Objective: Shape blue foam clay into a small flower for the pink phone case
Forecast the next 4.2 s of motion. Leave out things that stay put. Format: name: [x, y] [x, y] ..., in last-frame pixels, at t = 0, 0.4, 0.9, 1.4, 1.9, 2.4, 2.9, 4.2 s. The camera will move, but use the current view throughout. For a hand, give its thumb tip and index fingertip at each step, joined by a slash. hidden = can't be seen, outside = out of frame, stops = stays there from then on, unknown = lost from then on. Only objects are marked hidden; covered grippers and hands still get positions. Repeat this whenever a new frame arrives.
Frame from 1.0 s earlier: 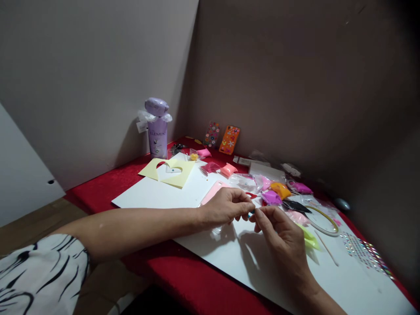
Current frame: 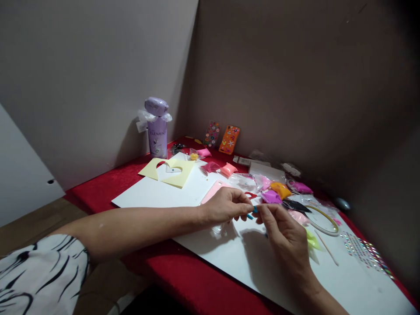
small blue clay petal: [255, 210] [250, 203] [252, 202] [252, 205] stops
left hand: [259, 207]/[252, 210] [251, 202]/[247, 204] [256, 199]/[248, 203] [255, 201]/[248, 205] [255, 203]/[249, 206] [256, 202]/[249, 206] [256, 202]/[250, 205] [262, 207]/[253, 204]
right hand: [262, 208]/[257, 210] [253, 216]/[249, 211] [258, 209]/[260, 202] [256, 210]/[260, 202] [256, 209]/[261, 201] [256, 210]/[261, 202] [257, 209]/[261, 202] [254, 212]/[254, 211]

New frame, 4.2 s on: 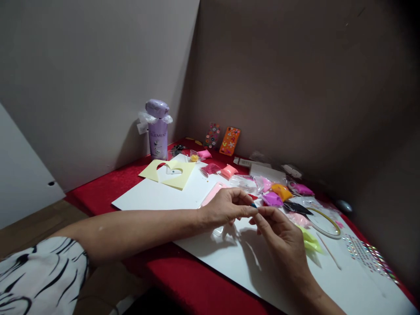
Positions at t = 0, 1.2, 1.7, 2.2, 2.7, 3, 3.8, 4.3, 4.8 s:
small blue clay petal: [256, 208] [254, 204] [250, 199] [256, 204] [256, 206] [255, 206] [255, 206] stops
left hand: [263, 210]/[253, 207] [261, 208]/[255, 205] [254, 204]/[250, 199] [258, 208]/[256, 204] [259, 210]/[256, 207] [258, 212]/[255, 207] [256, 211]/[254, 207] [253, 211]/[255, 207] [250, 213]/[257, 211]
right hand: [255, 215]/[255, 214] [266, 216]/[266, 207] unknown

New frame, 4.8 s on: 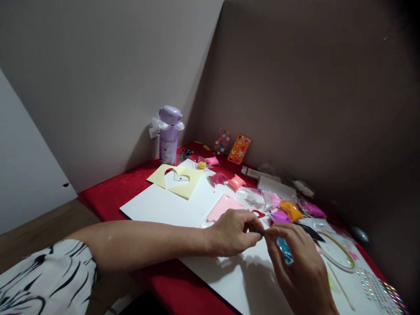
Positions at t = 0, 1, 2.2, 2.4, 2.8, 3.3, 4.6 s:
small blue clay petal: [262, 233] [265, 233] [270, 236] [269, 234] [263, 239] [256, 246] hidden
small blue clay lump: [275, 263] [275, 263] [275, 263] [275, 263] [275, 263] [275, 263] [274, 251]
left hand: [259, 238]/[267, 237] [271, 232]/[263, 233] [272, 240]/[265, 238] [270, 239]/[265, 238] [259, 240]/[258, 242] [254, 249]/[250, 246] [277, 253]/[270, 253]
right hand: [269, 238]/[268, 235] [270, 238]/[270, 241] [272, 242]/[271, 245] [282, 241]/[280, 242] [292, 239]/[291, 239] [286, 259]/[277, 255] [278, 256]/[274, 251]

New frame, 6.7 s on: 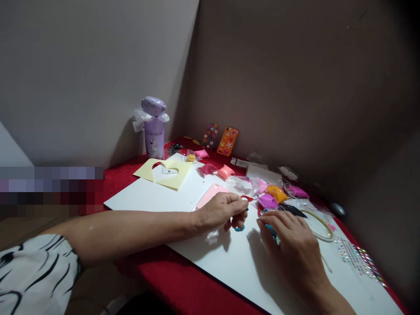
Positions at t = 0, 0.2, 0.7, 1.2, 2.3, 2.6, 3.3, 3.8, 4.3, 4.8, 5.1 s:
left hand: [250, 202]/[245, 216] [254, 209]/[251, 217] [259, 215]/[248, 217] [257, 218]/[255, 222] [265, 216]/[251, 234] [260, 212]/[248, 230] [252, 206]/[246, 215] [254, 208]/[248, 210] [257, 210]/[248, 208] [260, 215]/[249, 220] [258, 222]/[248, 223]
right hand: [263, 224]/[262, 224] [262, 225]/[256, 223] [262, 224]/[259, 223] [262, 230]/[256, 225] [261, 231]/[256, 225] [258, 231]/[258, 226] [262, 220]/[257, 221] [264, 219]/[259, 217] [257, 221]/[252, 213] [263, 221]/[257, 218] [262, 222]/[255, 221]

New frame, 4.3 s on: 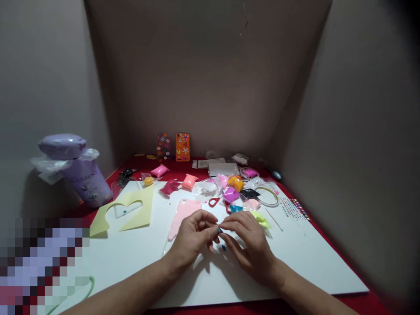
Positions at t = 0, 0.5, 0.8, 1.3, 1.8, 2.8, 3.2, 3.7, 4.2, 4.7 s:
left hand: [222, 226]/[216, 223] [226, 230]/[219, 236] [227, 236]/[220, 239] [223, 226]/[217, 230] [223, 230]/[219, 234] [226, 236]/[220, 238] [226, 235]/[221, 238] [228, 235]/[220, 238] [224, 228]/[221, 230] [225, 228]/[221, 235]
right hand: [226, 233]/[220, 228] [230, 232]/[225, 234] [230, 234]/[224, 237] [231, 234]/[222, 231] [229, 235]/[221, 230] [228, 238]/[220, 233] [229, 240]/[222, 238] [231, 240]/[223, 238] [229, 237]/[227, 239] [229, 235]/[229, 241]

